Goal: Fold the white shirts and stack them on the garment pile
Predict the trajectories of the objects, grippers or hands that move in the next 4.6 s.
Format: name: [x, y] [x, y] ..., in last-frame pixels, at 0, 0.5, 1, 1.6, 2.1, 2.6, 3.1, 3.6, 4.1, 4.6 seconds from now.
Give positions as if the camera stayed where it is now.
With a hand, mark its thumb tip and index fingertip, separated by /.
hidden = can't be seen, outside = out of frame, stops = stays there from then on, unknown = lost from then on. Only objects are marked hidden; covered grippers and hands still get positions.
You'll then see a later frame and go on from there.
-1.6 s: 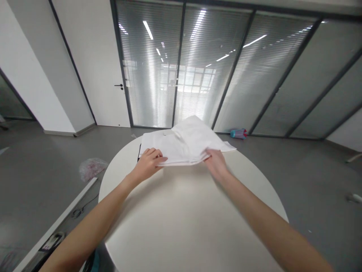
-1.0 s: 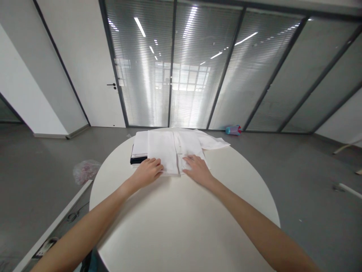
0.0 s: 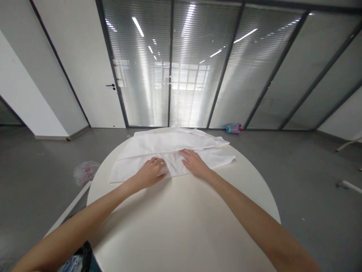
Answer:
white shirt: [171, 156] [171, 156] [172, 172] [171, 174] [168, 166] [177, 169] [185, 168] [174, 168] [175, 169] [199, 152]
left hand: [164, 173]/[167, 167] [163, 157]/[164, 155] [169, 189]/[171, 188] [163, 150]/[162, 143] [141, 102]/[146, 99] [154, 124]/[145, 116] [142, 126]/[141, 123] [121, 144]/[122, 142] [122, 145]/[126, 144] [121, 144]/[126, 143]
right hand: [184, 161]/[178, 154] [177, 155]/[173, 153] [180, 169]/[178, 166] [178, 160]/[179, 163] [193, 167]/[192, 169] [273, 180]/[271, 180] [238, 169]/[236, 169] [179, 156]/[177, 153] [179, 151]/[178, 151] [222, 102]/[213, 97]

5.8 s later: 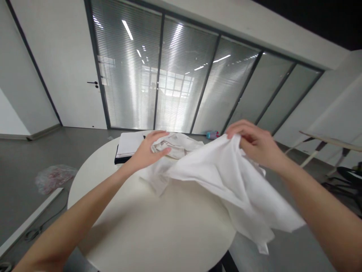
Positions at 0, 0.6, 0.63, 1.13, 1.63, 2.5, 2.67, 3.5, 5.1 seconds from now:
white shirt: [223, 175] [190, 192] [188, 191] [174, 203] [155, 201] [182, 174] [182, 171] [183, 163] [172, 144]
left hand: [170, 151]/[171, 136] [170, 157]/[174, 155] [168, 156]/[172, 153] [172, 158]/[171, 152] [150, 144]/[143, 136] [202, 172]/[211, 149] [200, 195]/[195, 144] [180, 126]/[172, 119] [131, 154]/[132, 145]
right hand: [234, 137]/[229, 140] [203, 183]/[197, 170] [204, 183]/[199, 172] [194, 193]/[189, 183] [183, 213]/[178, 178] unknown

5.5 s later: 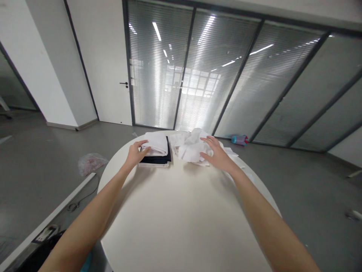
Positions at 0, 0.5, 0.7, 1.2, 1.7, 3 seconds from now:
white shirt: [197, 149] [209, 153] stops
white shirt: [154, 143] [145, 133] [165, 157] [185, 216] [185, 220] [206, 245]
left hand: [150, 148]/[148, 142] [147, 132]/[139, 120] [181, 169]/[189, 162] [182, 217]/[191, 201] [165, 175]/[167, 177] [198, 170]/[198, 173]
right hand: [201, 154]/[200, 140] [194, 162]/[190, 158] [211, 170]/[195, 162] [212, 197]/[212, 180] [237, 195]/[236, 194] outside/[213, 250]

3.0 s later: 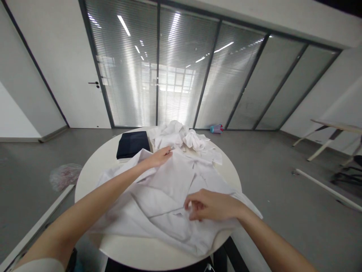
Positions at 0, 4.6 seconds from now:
white shirt: [170, 198] [176, 138]
left hand: [172, 153]/[172, 156] [123, 140]/[121, 135]
right hand: [189, 219]/[184, 208] [186, 141]/[191, 125]

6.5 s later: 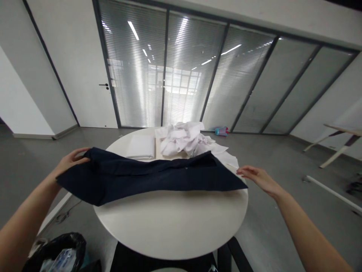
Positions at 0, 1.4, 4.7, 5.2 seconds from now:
navy garment: [153, 176] [158, 182] hidden [221, 139]
left hand: [92, 157]/[88, 153] [152, 176]/[153, 178] [162, 134]/[146, 123] [168, 157]/[173, 150]
right hand: [240, 171]/[239, 171] [187, 159]/[186, 159] [208, 150]/[189, 135] [221, 128]/[226, 125]

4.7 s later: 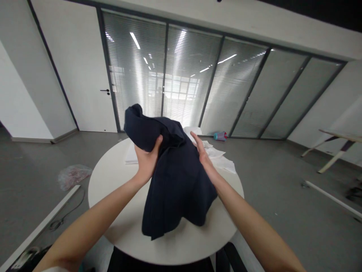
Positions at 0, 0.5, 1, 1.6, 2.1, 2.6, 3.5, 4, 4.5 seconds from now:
navy garment: hidden [213, 144] [187, 144] [190, 142] stops
white shirt: [131, 154] [131, 154] [131, 154] [138, 145] [128, 157] [126, 167] [167, 182] [162, 188] [163, 186]
left hand: [160, 138]/[145, 128] [165, 161]/[171, 154] [142, 164]/[144, 155] [133, 155]/[129, 150] [154, 188]/[162, 180] [129, 185]/[129, 174] [97, 158]/[92, 148] [153, 186]/[155, 184] [161, 182]/[159, 175]
right hand: [202, 154]/[185, 140] [215, 134]/[221, 130] [182, 141]/[183, 136] [196, 135]/[203, 128] [188, 146]/[186, 145] [141, 212]/[141, 183] unknown

